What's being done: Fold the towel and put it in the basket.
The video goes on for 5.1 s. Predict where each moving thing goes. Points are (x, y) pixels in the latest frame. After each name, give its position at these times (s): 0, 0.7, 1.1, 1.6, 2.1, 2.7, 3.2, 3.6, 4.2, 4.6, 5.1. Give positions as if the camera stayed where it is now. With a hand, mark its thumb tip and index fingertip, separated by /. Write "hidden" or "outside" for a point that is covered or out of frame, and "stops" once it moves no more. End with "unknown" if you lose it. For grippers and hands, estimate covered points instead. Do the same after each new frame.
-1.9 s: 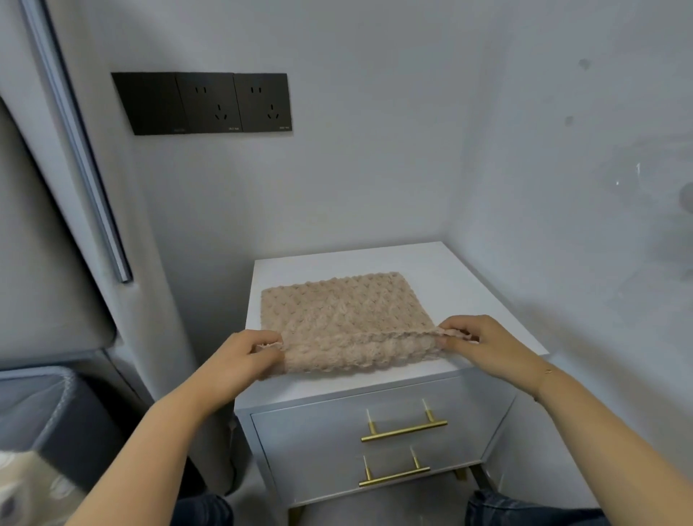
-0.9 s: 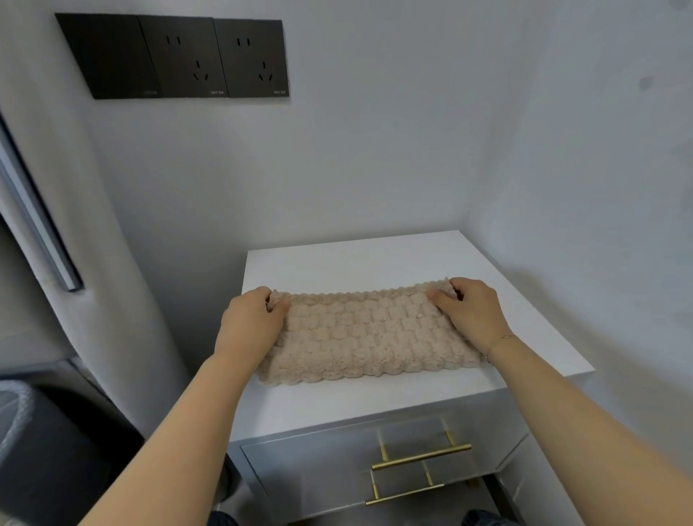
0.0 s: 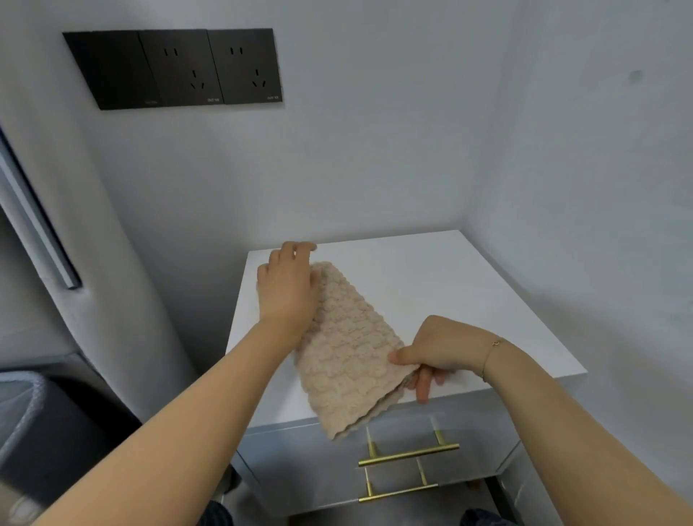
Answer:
beige textured towel: (346, 349) (323, 339) (302, 341) (299, 348) (298, 347) (298, 358) (299, 351) (302, 365) (307, 377) (304, 377) (313, 389)
left hand: (310, 266)/(311, 246) (293, 401)/(319, 378) (266, 412)/(261, 418) (255, 375)/(234, 408) (275, 416)/(283, 387) (281, 395)/(263, 408) (279, 368)/(281, 367) (278, 432)/(291, 388) (283, 379)/(269, 386) (287, 386)/(293, 377) (285, 398)/(273, 393)
right hand: (384, 354)/(407, 383) (384, 409)/(375, 356) (349, 399)/(341, 387) (346, 375)/(375, 403) (339, 421)/(319, 388) (336, 384)/(337, 371) (334, 366)/(330, 361) (333, 424)/(322, 389) (324, 373)/(362, 378) (327, 390)/(325, 382) (337, 393)/(361, 395)

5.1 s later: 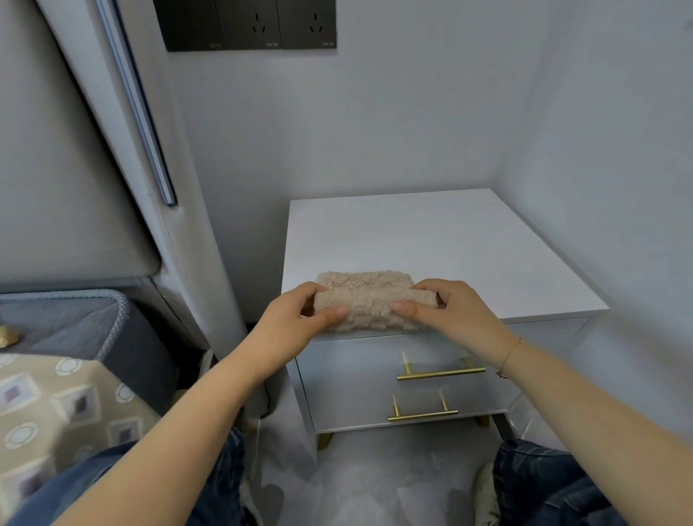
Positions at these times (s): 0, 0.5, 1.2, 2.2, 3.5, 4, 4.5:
beige textured towel: (370, 302) (369, 297) (370, 276) (680, 468) outside outside outside
left hand: (348, 306)/(335, 306) (340, 279)/(348, 280) (362, 284)/(331, 290) (685, 496)/(692, 447) outside outside outside
right hand: (392, 305)/(411, 309) (384, 281)/(390, 280) (384, 290)/(386, 264) outside outside outside outside

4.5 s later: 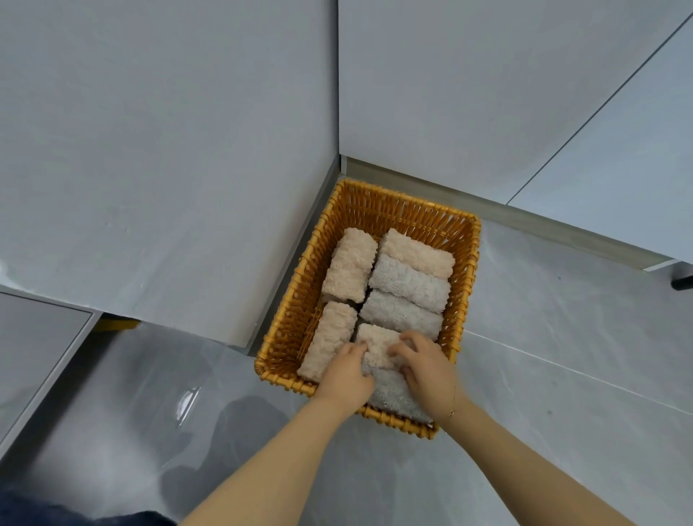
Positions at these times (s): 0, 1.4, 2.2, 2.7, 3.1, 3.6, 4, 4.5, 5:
beige textured towel: (383, 346) (390, 347) (418, 319) (410, 322) (405, 335) (403, 341) (403, 342) (402, 341) (404, 329)
wicker basket: (371, 305) (371, 305) (394, 300) (384, 304) (379, 298) (379, 298) (379, 298) (380, 295) (383, 288)
rolled beige towel: (350, 265) (350, 265) (350, 265) (351, 247) (351, 245) (369, 255) (369, 256) (372, 263) (370, 258)
left hand: (369, 367)/(365, 333) (372, 304)/(380, 294) (351, 260)/(319, 230) (330, 251)/(326, 260) (350, 252)/(339, 238) (367, 253)/(361, 242) (373, 272)/(363, 250) (383, 285)/(379, 258) (324, 262)/(313, 239)
right hand: (409, 375)/(393, 357) (416, 345)/(400, 334) (472, 306)/(500, 291) (443, 289)/(454, 301) (444, 311)/(454, 314) (449, 316)/(453, 325) (450, 317)/(452, 325) (452, 318)/(453, 329) (456, 319)/(453, 322)

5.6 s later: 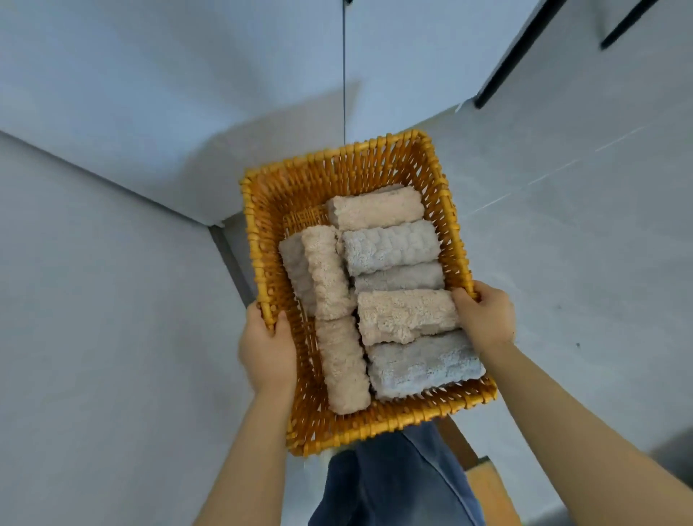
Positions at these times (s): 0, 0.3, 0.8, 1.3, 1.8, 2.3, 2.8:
beige textured towel: (407, 316) (638, 370) hidden hidden hidden hidden outside
wicker basket: (364, 294) (604, 337) hidden hidden hidden hidden outside
rolled beige towel: (327, 272) (522, 214) hidden hidden hidden hidden outside
left hand: (278, 306)/(281, 309) (335, 301)/(347, 294) unknown
right hand: (458, 289)/(467, 304) outside unknown

